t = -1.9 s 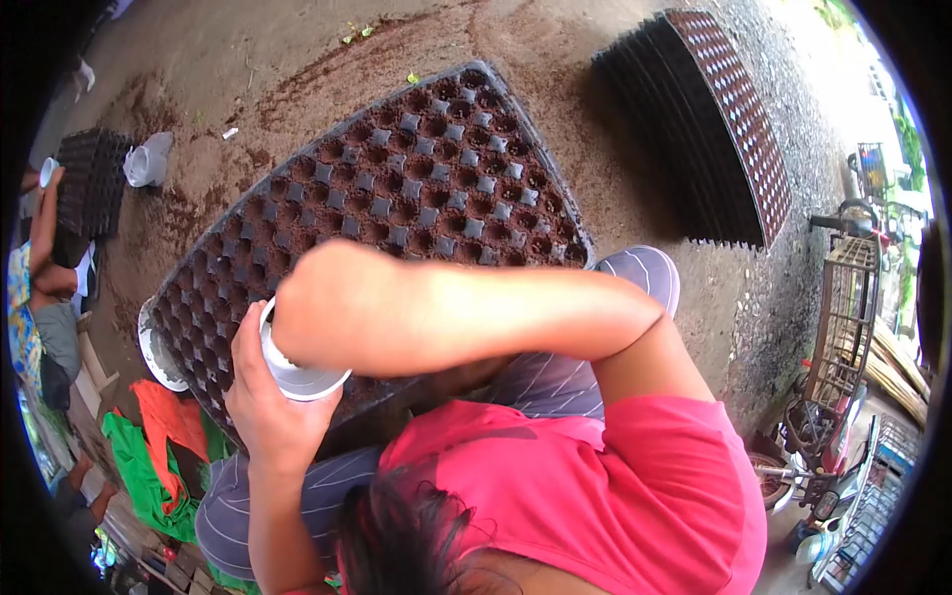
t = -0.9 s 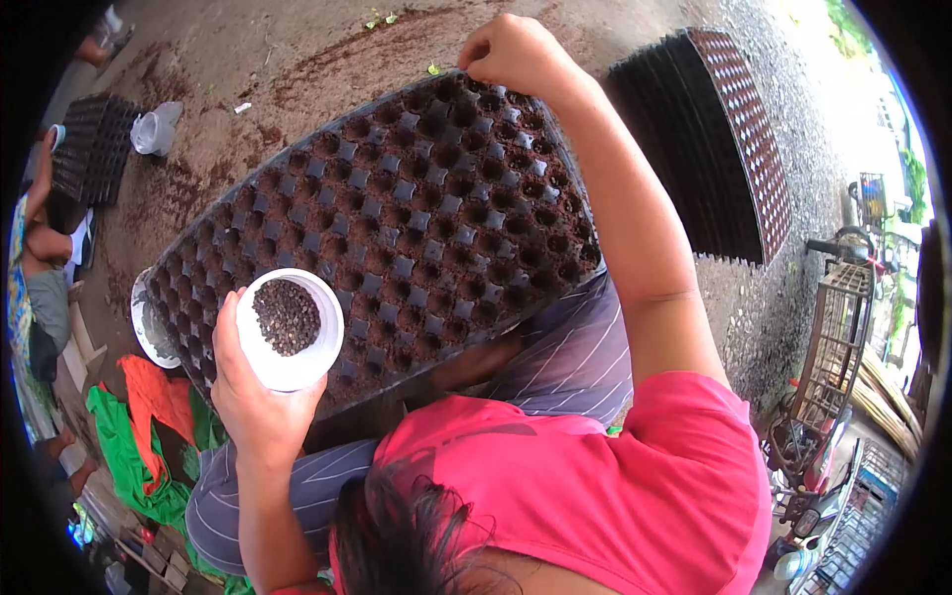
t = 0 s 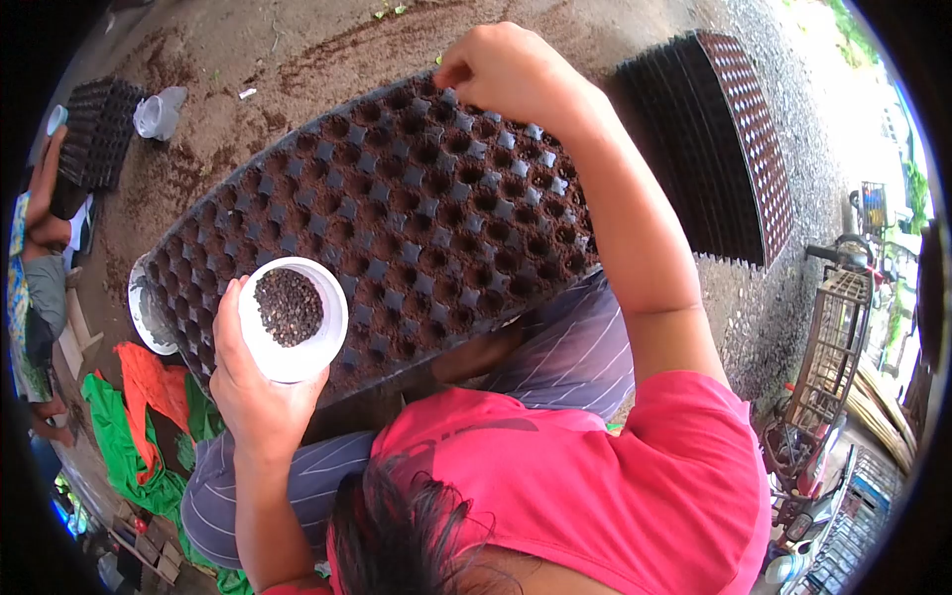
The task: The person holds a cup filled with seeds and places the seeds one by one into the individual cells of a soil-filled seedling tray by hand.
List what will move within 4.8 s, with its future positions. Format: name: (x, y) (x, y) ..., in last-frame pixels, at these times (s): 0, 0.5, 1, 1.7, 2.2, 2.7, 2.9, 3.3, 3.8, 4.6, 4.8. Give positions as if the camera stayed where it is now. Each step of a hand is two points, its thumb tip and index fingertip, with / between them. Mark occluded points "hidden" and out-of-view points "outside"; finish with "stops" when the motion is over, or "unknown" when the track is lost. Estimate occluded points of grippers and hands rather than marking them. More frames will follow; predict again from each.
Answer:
white plastic cup of seeds: (293, 320) (309, 325) (297, 331) (325, 355) (314, 439) (339, 380) (313, 346) (310, 313) (339, 325) (324, 358) (323, 360)
left hand: (314, 353)/(231, 279) (339, 354)/(260, 282) (316, 359)/(238, 292) (353, 379)/(265, 312) (354, 443)/(234, 386) (362, 405)/(285, 340) (333, 378)/(253, 302) (327, 355)/(251, 268) (354, 359)/(284, 279) (340, 382)/(264, 323) (338, 380)/(260, 319)
right hand: (461, 82)/(446, 70) (318, 353)/(311, 340) (485, 91)/(475, 80) (348, 350)/(349, 347) (313, 404)/(299, 391) (366, 392)/(364, 386) (474, 171)/(465, 155) (486, 96)/(480, 85) (394, 289)/(381, 276) (509, 152)/(495, 141) (516, 154)/(503, 143)

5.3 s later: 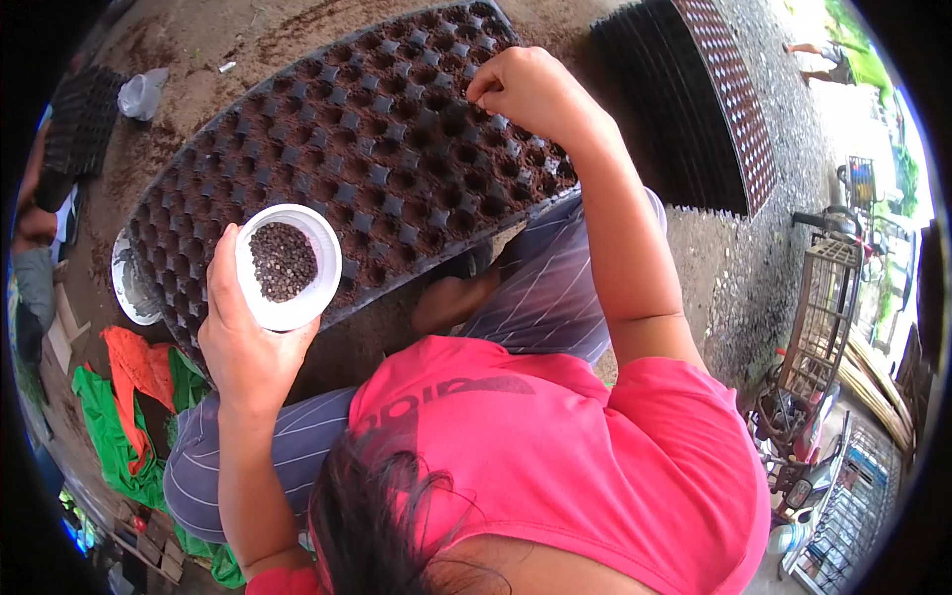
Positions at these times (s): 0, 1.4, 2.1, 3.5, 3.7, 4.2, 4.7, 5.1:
white plastic cup of seeds: (289, 266) (322, 250) (316, 247) (336, 252) (332, 252) (331, 253) (339, 257) (341, 257)
left hand: (305, 299)/(229, 221) (328, 287)/(266, 198) (322, 282)/(260, 194) (343, 286)/(285, 196) (340, 288)/(280, 198) (337, 286)/(277, 197) (342, 293)/(283, 202) (343, 296)/(284, 206)
right hand: (488, 101)/(476, 91) (489, 126)/(485, 110) (513, 150)/(498, 140) (538, 184)/(525, 172) (537, 186)/(525, 173) (550, 172)/(538, 161) (514, 173)/(511, 167) (512, 172)/(508, 167)

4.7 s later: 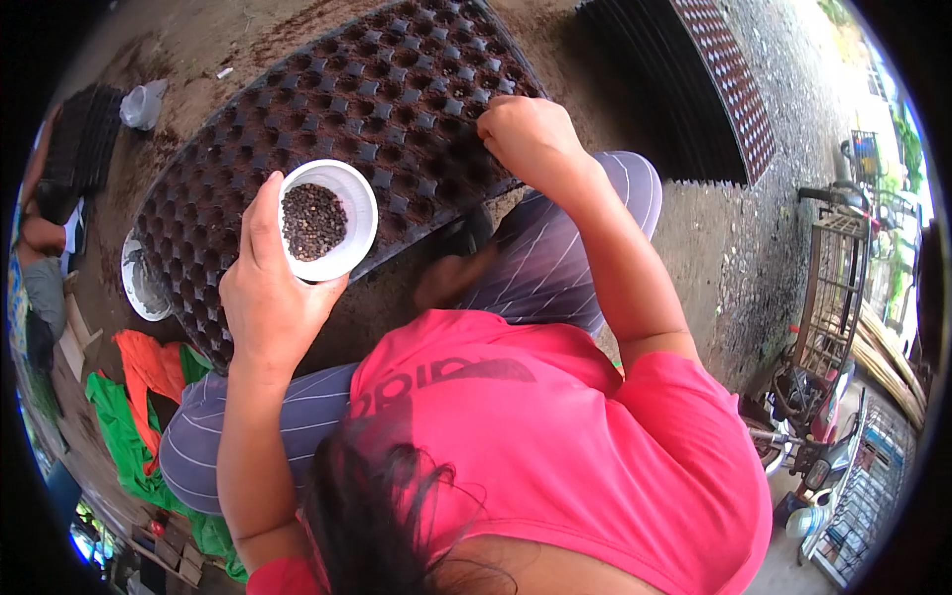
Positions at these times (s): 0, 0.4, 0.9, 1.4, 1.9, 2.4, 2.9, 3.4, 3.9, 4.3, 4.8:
white plastic cup of seeds: (327, 220) (329, 220) (326, 220) (339, 209) (314, 202) (317, 200) (318, 216) (306, 227) (293, 231) (295, 223) (314, 224)
left hand: (333, 258)/(273, 171) (334, 261)/(274, 173) (328, 261)/(269, 171) (361, 255)/(301, 161) (332, 239)/(257, 160) (331, 243)/(259, 160) (346, 262)/(261, 172) (339, 268)/(243, 181) (318, 267)/(226, 193) (319, 259)/(225, 181) (330, 257)/(256, 183)
right hand: (498, 141)/(495, 137) (494, 140)/(491, 136) (487, 151)/(490, 142) (341, 238)/(330, 221) (484, 153)/(472, 149) (464, 136)/(454, 122) (319, 228)/(313, 217) (327, 232)/(306, 210) (406, 119)/(396, 107) (477, 83)/(467, 70) (468, 136)/(453, 128)

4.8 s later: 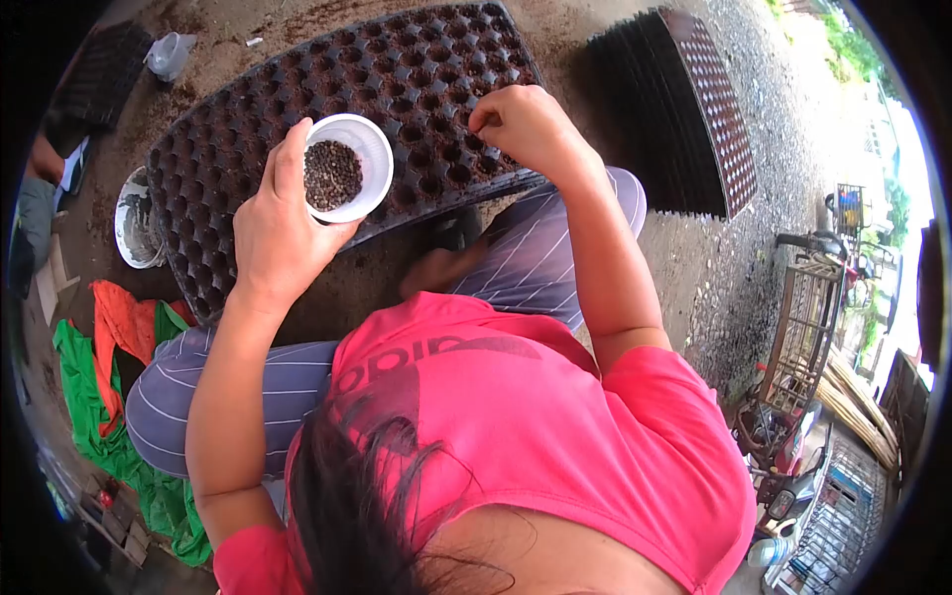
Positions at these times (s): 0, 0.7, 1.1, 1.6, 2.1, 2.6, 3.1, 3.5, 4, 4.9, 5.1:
white plastic cup of seeds: (347, 168) (365, 164) (360, 156) (356, 156) (355, 157) (353, 156) (350, 154) (350, 153) (350, 145) (338, 142) (336, 138)
left hand: (350, 205)/(307, 117) (374, 208)/(342, 109) (365, 192)/(327, 106) (357, 194)/(322, 105) (358, 196)/(321, 106) unknown
right hand: (489, 126)/(476, 118) (350, 186)/(349, 174) (477, 112)/(469, 100) (486, 107)/(469, 99) (469, 87)/(458, 79) (466, 82)/(457, 76) (470, 91)/(459, 86) (488, 130)/(475, 124) (437, 63)/(431, 53) (460, 48)/(451, 40) (460, 58)/(450, 53)

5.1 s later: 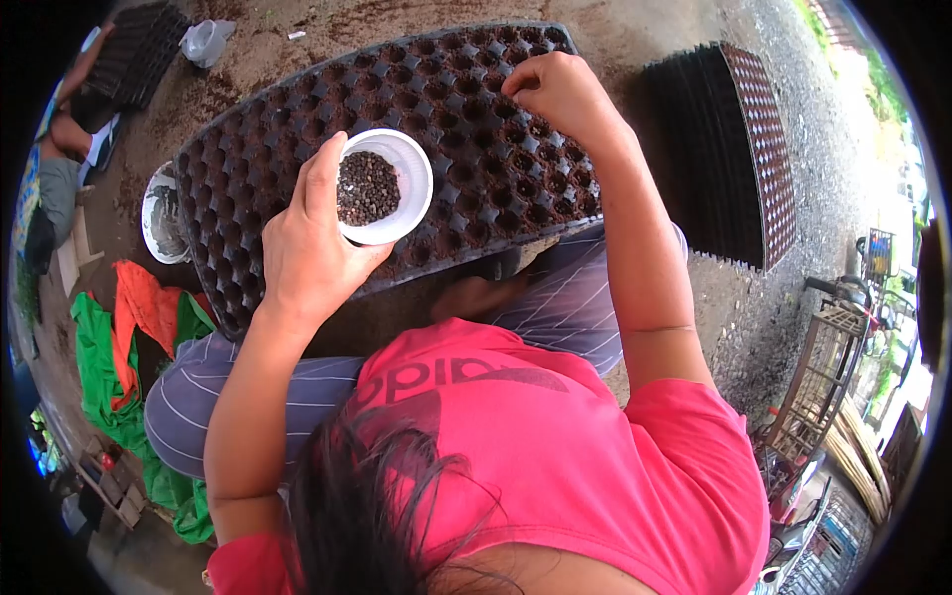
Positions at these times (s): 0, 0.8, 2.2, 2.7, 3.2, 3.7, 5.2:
white plastic cup of seeds: (382, 186) (377, 182) (387, 207) (397, 253) (468, 361) (529, 390) (657, 438)
left hand: (382, 228)/(338, 130) (377, 225)/(329, 126) (393, 251)/(346, 138) (414, 303)/(364, 194) (478, 388)/(453, 314) (514, 411)/(546, 355) (618, 446)/(702, 436)
right hand: (521, 95)/(510, 86) (508, 89)/(501, 78) (363, 216)/(368, 202) (364, 249)/(363, 236) (394, 310)/(392, 291) (429, 303)/(428, 282) (543, 374)/(550, 355)

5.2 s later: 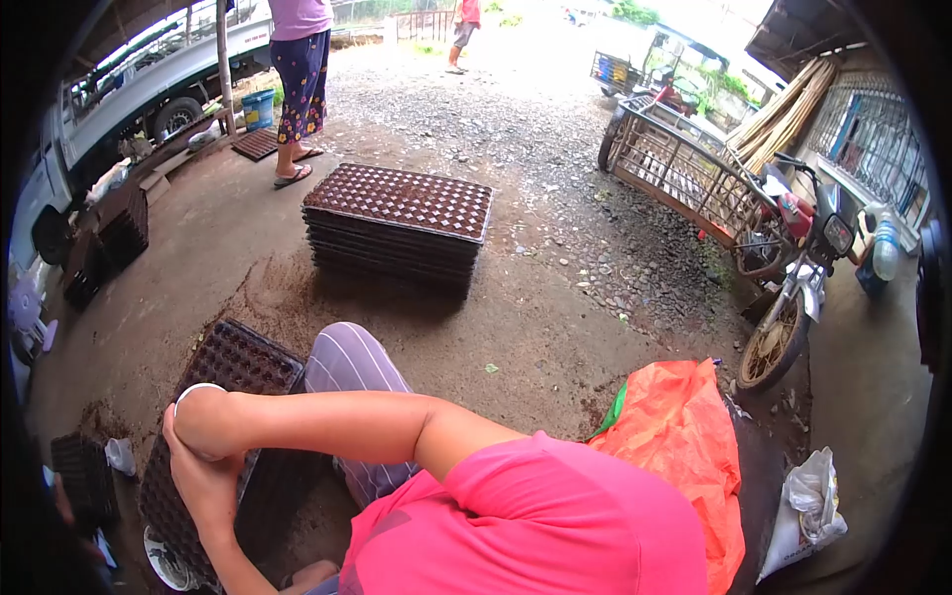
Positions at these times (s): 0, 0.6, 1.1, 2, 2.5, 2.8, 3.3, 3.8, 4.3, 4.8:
white plastic cup of seeds: (202, 421) (207, 445) (200, 427) (192, 431) (198, 422) (198, 423) (197, 423) (210, 426) stops
left hand: (232, 447)/(171, 399) (239, 471)/(172, 422) (230, 455)/(170, 406) (217, 454)/(168, 416) (221, 444)/(173, 406) (219, 441)/(174, 408) (217, 440)/(172, 408) (231, 444)/(185, 409) stops

